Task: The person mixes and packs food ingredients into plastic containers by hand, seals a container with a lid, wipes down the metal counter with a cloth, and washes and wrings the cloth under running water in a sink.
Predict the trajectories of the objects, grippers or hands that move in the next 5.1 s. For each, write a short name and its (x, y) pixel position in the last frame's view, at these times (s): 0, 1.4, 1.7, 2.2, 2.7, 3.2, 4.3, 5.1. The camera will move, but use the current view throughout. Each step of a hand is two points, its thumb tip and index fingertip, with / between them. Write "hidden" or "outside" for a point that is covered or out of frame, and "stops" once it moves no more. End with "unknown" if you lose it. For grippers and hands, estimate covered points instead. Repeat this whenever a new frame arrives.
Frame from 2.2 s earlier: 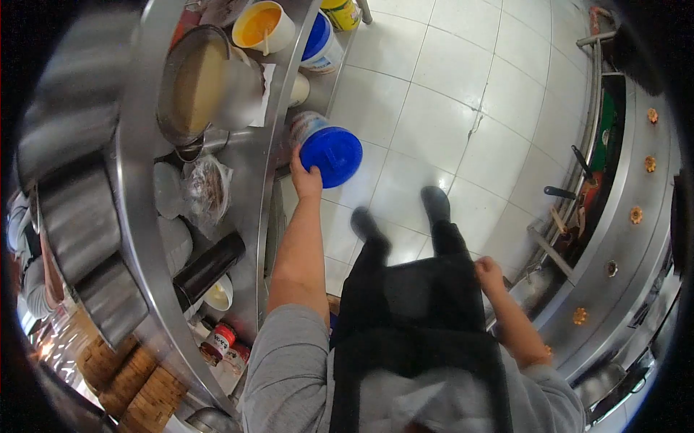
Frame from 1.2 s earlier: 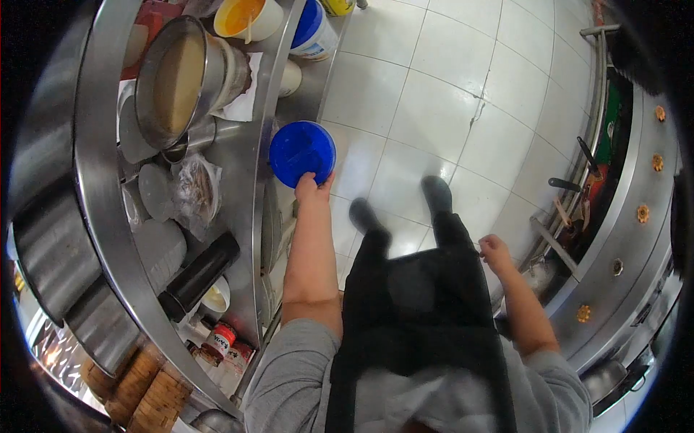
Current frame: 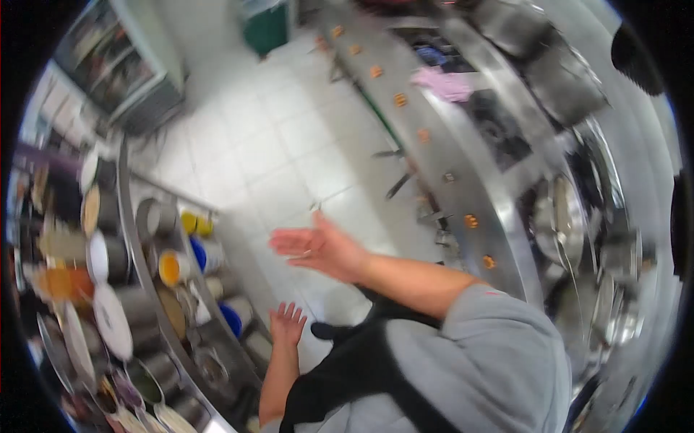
pinkish-purple cleaning cloth: (442, 83) (442, 83) (447, 86) (291, 90) (265, 123) (226, 245) (319, 354) outside
left hand: (270, 305)/(284, 300) (244, 170)/(251, 173) (248, 139)/(249, 144) (306, 68)/(306, 75) (269, 111)/(260, 113) (216, 266)/(209, 274) (304, 335)/(300, 338) outside
right hand: (316, 210)/(275, 232) (423, 112)/(424, 100) (442, 84)/(441, 84) (322, 81)/(310, 82) (277, 85)/(284, 89) (199, 224)/(202, 238) (324, 374)/(324, 361) outside

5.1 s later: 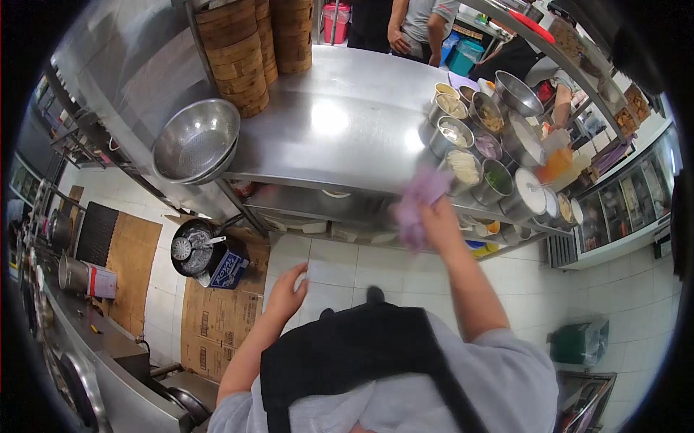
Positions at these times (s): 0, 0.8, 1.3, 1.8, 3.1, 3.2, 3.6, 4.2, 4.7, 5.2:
pinkish-purple cleaning cloth: (420, 204) (400, 160) (291, 139) (263, 213) (243, 144) (226, 137) (249, 134) (392, 187) (409, 118) (380, 166)
steel colander nested in a bowl: (196, 141) (196, 141) (196, 141) (196, 141) (173, 243) (171, 235) (188, 169) (202, 129) stops
left hand: (307, 281)/(304, 261) (286, 289)/(277, 277) (285, 299)/(272, 291) (262, 319)/(252, 317) (179, 286)/(180, 280) (173, 279)/(177, 274) (170, 209)/(180, 196) (179, 155)/(191, 156) (250, 223)/(255, 229) (292, 236)/(294, 229)
right hand: (420, 199)/(421, 180) (396, 135)/(414, 121) (287, 152)/(288, 134) (268, 180)/(263, 185) (228, 165)/(228, 137) (210, 155)/(213, 131) (236, 161)/(231, 140) (397, 189)/(407, 178) (387, 116)/(401, 105) (368, 194)/(361, 180)

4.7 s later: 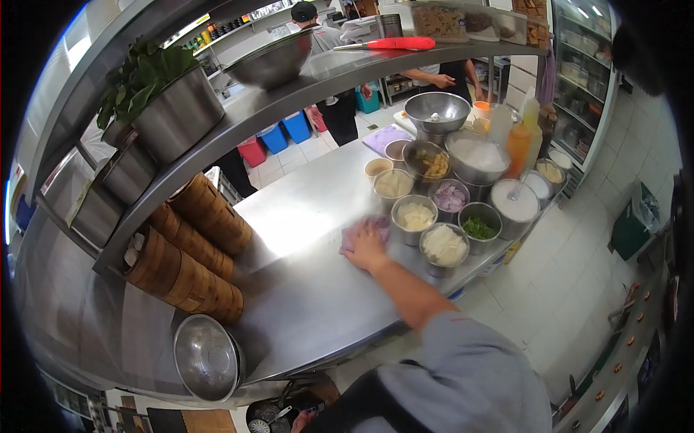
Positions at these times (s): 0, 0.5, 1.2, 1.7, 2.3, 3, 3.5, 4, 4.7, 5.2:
pinkish-purple cleaning cloth: (364, 234) (371, 310) (480, 334) (548, 341) (503, 343) (531, 427) (562, 418) hidden (653, 339) (663, 299)
left hand: (302, 403)/(310, 405) (343, 390)/(341, 382) (419, 387)/(417, 376) (542, 313)/(536, 318) (515, 325)/(519, 324) (490, 346)/(486, 345) (507, 364)/(503, 358) (551, 344)/(548, 339) (619, 299)/(615, 299) (602, 278)/(597, 278)
right hand: (345, 248)/(350, 226) (379, 338)/(365, 331) (516, 408)/(520, 408) (556, 335)/(548, 328) (507, 331)/(507, 326) (523, 415)/(525, 409) (575, 406)/(571, 410) unknown

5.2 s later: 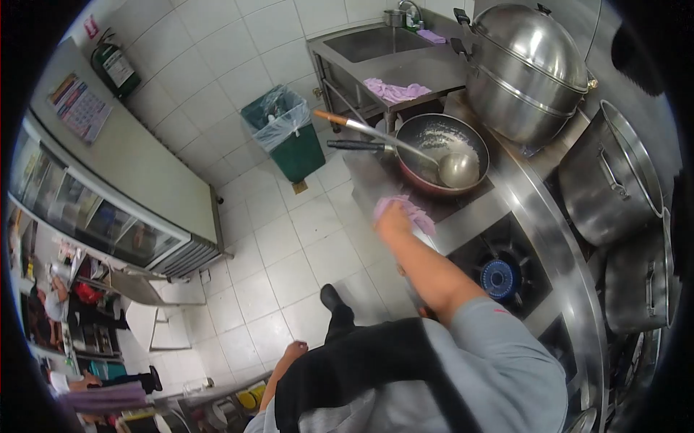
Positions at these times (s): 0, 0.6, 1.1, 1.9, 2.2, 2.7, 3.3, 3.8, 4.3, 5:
pinkish-purple cleaning cloth: (404, 213) (363, 156) hidden hidden hidden hidden (287, 109) (302, 33) (330, 17) (370, 28)
green trash bin with plastic liner: (283, 132) (283, 132) (283, 132) (283, 132) (283, 132) (273, 126) (242, 128) (244, 78) hidden hidden
left hand: (306, 345)/(305, 345) (245, 268)/(247, 268) (235, 246)/(237, 246) (223, 179)/(224, 186) (236, 126)/(237, 133) (243, 120)/(244, 126) (228, 138)/(225, 142) (272, 69)/(271, 67) (333, 19)/(341, 20) (370, 23)/(376, 26)
right hand: (385, 217)/(396, 202) (345, 155)/(353, 151) (275, 172)/(284, 171) (293, 147)/(299, 147) (322, 144)/(324, 144) (312, 157)/(316, 159) (287, 107)/(290, 106) (307, 33)/(304, 27) (325, 13)/(332, 8) outside/(388, 4)

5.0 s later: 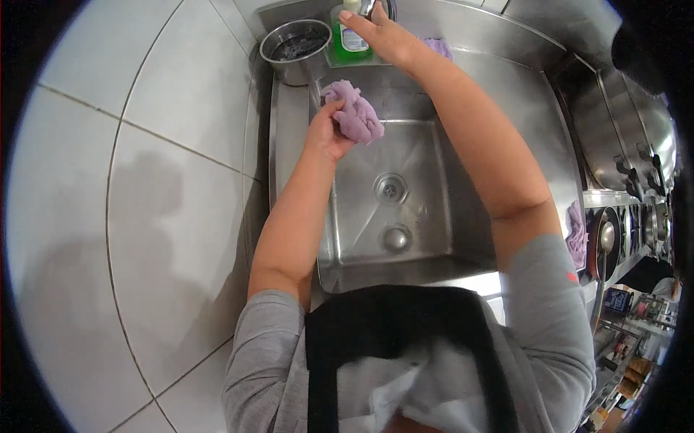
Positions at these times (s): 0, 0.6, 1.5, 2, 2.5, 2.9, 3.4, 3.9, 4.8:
pinkish-purple cleaning cloth: (355, 111) (360, 114) (371, 116) (365, 107) (357, 33) (354, 47) (355, 47) (351, 51) (363, 148)
left hand: (341, 100)/(350, 93) (354, 103)/(358, 98) (369, 88)/(368, 81) (358, 86)/(355, 78) outside (333, 13)/(341, 10) (334, 14)/(340, 9) (341, 22)/(343, 16) (364, 121)/(372, 127)
right hand: (346, 13)/(375, 4) (387, 228)/(384, 206) (346, 74)/(347, 76) (363, 18)/(363, 12) outside outside outside outside (355, 150)/(362, 128)

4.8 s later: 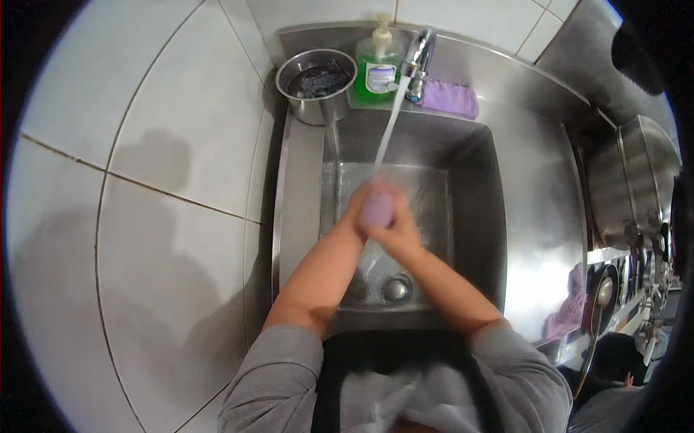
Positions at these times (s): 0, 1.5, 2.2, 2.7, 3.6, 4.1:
pinkish-purple cleaning cloth: (377, 208) (382, 75) (388, 77) (387, 85) (423, 182) (414, 194)
left hand: (381, 175)/(389, 182) (361, 50)/(379, 52) (370, 52)/(382, 51) (374, 61)/(385, 56) (401, 182)/(409, 188) (415, 181)/(405, 181)
right hand: (370, 213)/(381, 189) (361, 14)/(364, 14) (366, 19)/(368, 22) (366, 19)/(370, 18) (396, 197)/(399, 187) (429, 152)/(433, 155)

